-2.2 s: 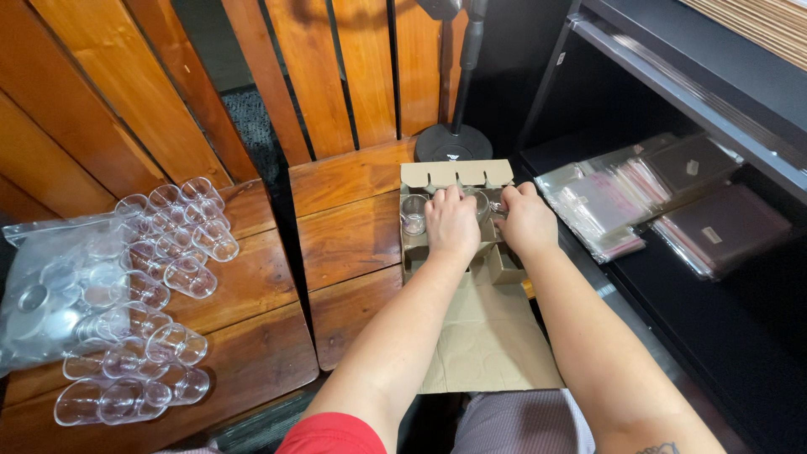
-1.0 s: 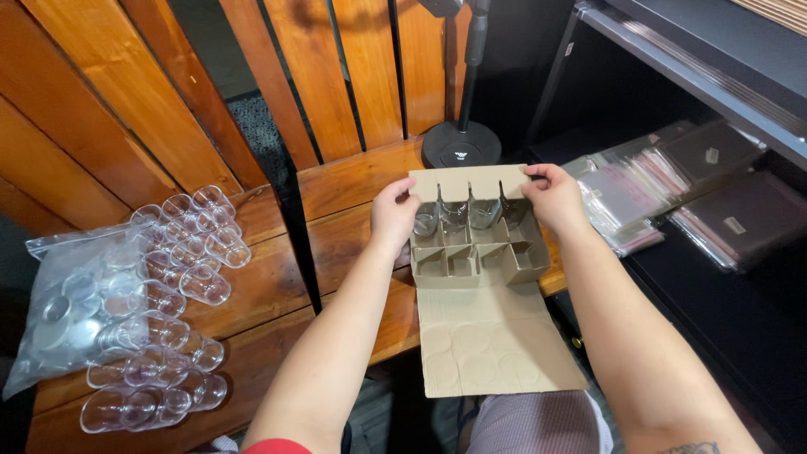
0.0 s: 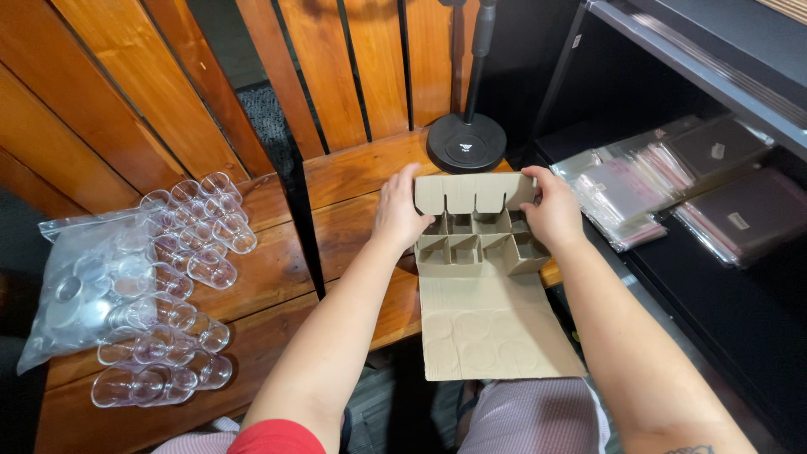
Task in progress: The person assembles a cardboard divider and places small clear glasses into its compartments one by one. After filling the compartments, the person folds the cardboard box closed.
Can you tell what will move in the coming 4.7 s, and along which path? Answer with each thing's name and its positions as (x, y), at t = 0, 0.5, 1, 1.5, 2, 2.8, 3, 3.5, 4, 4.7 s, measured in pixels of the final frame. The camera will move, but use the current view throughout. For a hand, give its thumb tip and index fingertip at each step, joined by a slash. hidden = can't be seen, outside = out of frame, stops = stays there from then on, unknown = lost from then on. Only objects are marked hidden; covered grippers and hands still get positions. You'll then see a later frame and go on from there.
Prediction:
left hand: (432, 220)/(418, 165) (427, 219)/(414, 172) (435, 216)/(433, 165) (455, 207)/(439, 171) (452, 210)/(442, 183) (459, 191)/(457, 194) (456, 193)/(454, 202) (448, 200)/(444, 203) (434, 208)/(449, 182) (440, 224)/(430, 166)
right hand: (523, 208)/(525, 172) (522, 206)/(528, 173) (522, 205)/(522, 171) (522, 205)/(521, 173) (522, 208)/(523, 187) (493, 218)/(488, 196) (493, 213)/(488, 200) (489, 202)/(486, 202) (493, 225)/(478, 183) (481, 221)/(473, 178)

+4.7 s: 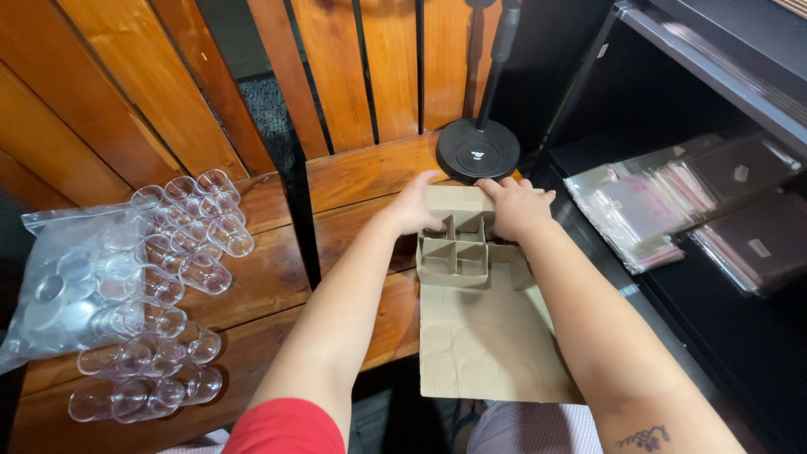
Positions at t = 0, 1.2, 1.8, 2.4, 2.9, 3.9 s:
left hand: (446, 233)/(437, 173) (439, 214)/(463, 182) (444, 216)/(467, 185) (498, 225)/(488, 190) (480, 216)/(470, 185) (493, 278)/(496, 245)
right hand: (488, 232)/(481, 186) (504, 233)/(488, 197) (505, 238)/(489, 199) (526, 225)/(525, 198) (529, 222)/(524, 198) (521, 257)/(518, 228)

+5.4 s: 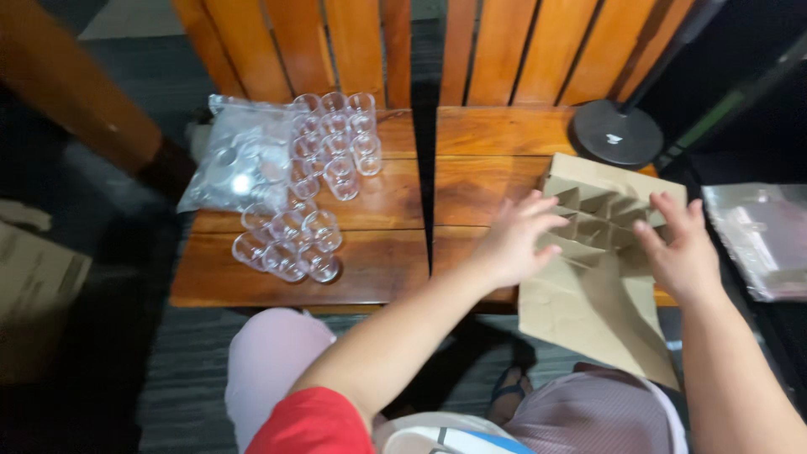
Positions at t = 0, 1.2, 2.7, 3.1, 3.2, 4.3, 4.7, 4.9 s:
small clear glass: (319, 262) (326, 260) (616, 182) (575, 192) (572, 193) (559, 193) stops
left hand: (557, 247)/(567, 224) (341, 287)/(309, 268) (610, 236)/(591, 181) (576, 216)/(555, 167) (576, 216)/(561, 167) (551, 222)/(538, 180) (553, 169)/(560, 184) (550, 175)/(555, 184)
right hand: (639, 227)/(653, 199) (323, 281)/(333, 250) (590, 197)/(634, 159) (570, 205)/(574, 166) (569, 207)/(568, 173) (557, 213)/(553, 178) (552, 211)/(548, 181) (550, 198)/(546, 185)

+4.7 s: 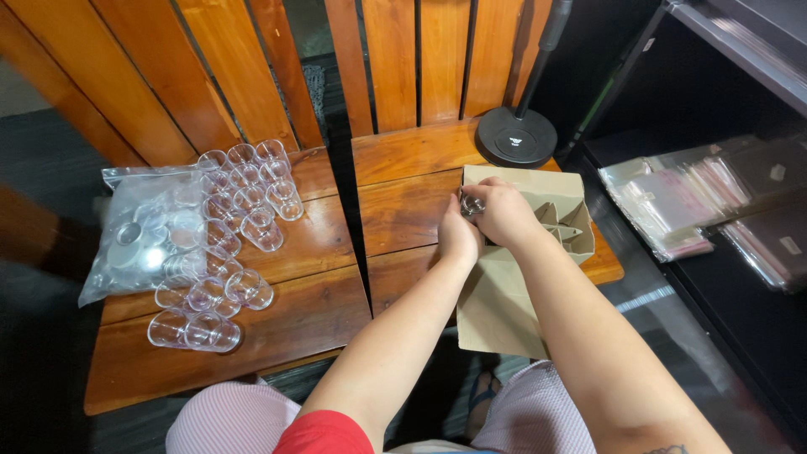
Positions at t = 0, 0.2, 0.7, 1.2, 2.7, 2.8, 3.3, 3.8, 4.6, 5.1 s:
small clear glass: (285, 201) (285, 201) (285, 201) (285, 201) (285, 201) (285, 194) (304, 192) (424, 160) (536, 186) (521, 199)
left hand: (464, 181)/(477, 192) (464, 186)/(473, 193) (466, 220)/(455, 199) (468, 222)/(458, 201) (319, 226)/(289, 214) (322, 222)/(289, 209) (340, 238)/(302, 207) (436, 211)/(409, 170) (508, 227)/(508, 187) (507, 232)/(501, 202)
right hand: (475, 219)/(465, 192) (469, 207)/(464, 196) (490, 209)/(495, 191) (484, 217)/(489, 198) (310, 208)/(316, 186) (288, 218)/(300, 184) (305, 210)/(313, 182) (420, 177)/(435, 147) (516, 203)/(544, 173) (510, 215)/(532, 183)

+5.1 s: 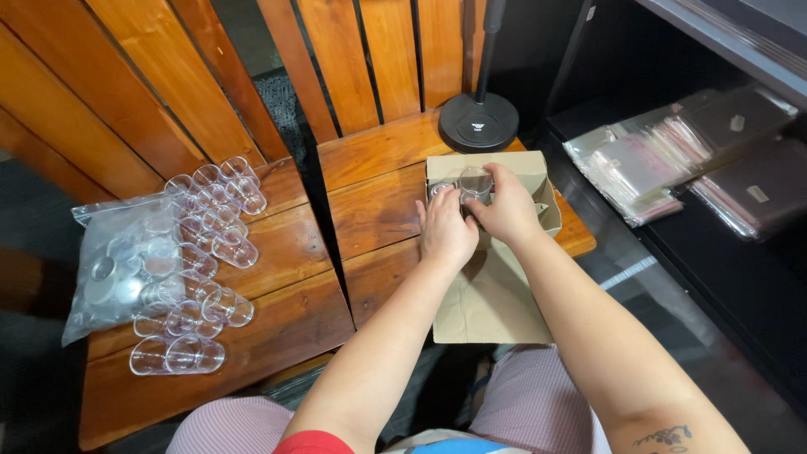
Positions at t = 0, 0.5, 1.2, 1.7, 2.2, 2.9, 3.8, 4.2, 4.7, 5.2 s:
small clear glass: (235, 248) (235, 248) (235, 248) (235, 248) (235, 248) (235, 248) (329, 202) (479, 165) (538, 177) (520, 183)
left hand: (469, 221)/(460, 192) (470, 222)/(457, 192) (469, 225)/(454, 186) (471, 226)/(459, 192) (395, 215)/(382, 193) (267, 269)/(210, 262) (344, 232)/(301, 207) (480, 214)/(454, 163) (511, 218)/(504, 182) (497, 211)/(495, 206)
right hand: (469, 204)/(488, 170) (469, 207)/(485, 174) (472, 211)/(485, 173) (474, 214)/(482, 178) (463, 200)/(473, 171) (260, 257)/(265, 229) (330, 216)/(340, 183) (468, 171)/(488, 148) (522, 184)/(541, 154) (515, 192)/(515, 164)

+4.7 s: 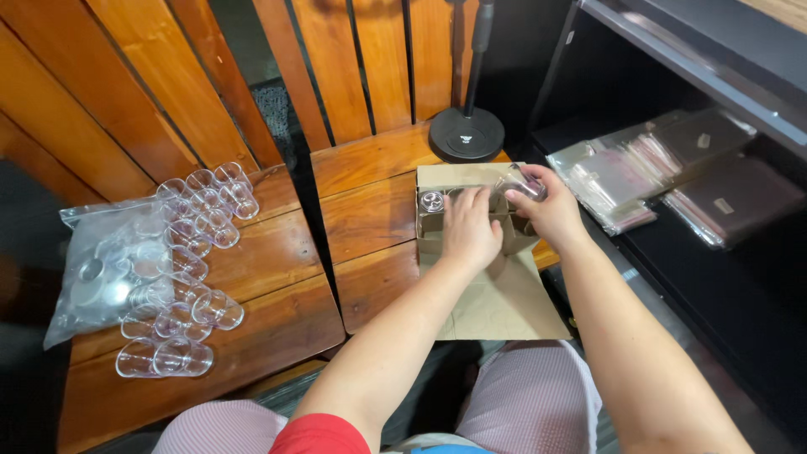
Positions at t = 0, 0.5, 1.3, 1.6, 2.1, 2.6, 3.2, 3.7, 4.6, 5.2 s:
small clear glass: (521, 185) (504, 191) (494, 193) (492, 196) stops
left hand: (496, 224)/(489, 189) (483, 218)/(481, 213) (485, 219)/(482, 206) (484, 219)/(480, 205) (482, 220)/(477, 192) (480, 216)/(487, 195) (485, 219)/(483, 204) (488, 219)/(478, 199) (480, 255)/(473, 203) (477, 244)/(483, 209)
right hand: (506, 191)/(524, 164) (500, 200)/(500, 173) (491, 210)/(484, 178) (488, 203)/(482, 178) (505, 216)/(506, 184) (519, 218)/(509, 199) (512, 217)/(508, 193) (512, 215)/(510, 193) (526, 216)/(509, 196) (520, 217)/(509, 196)

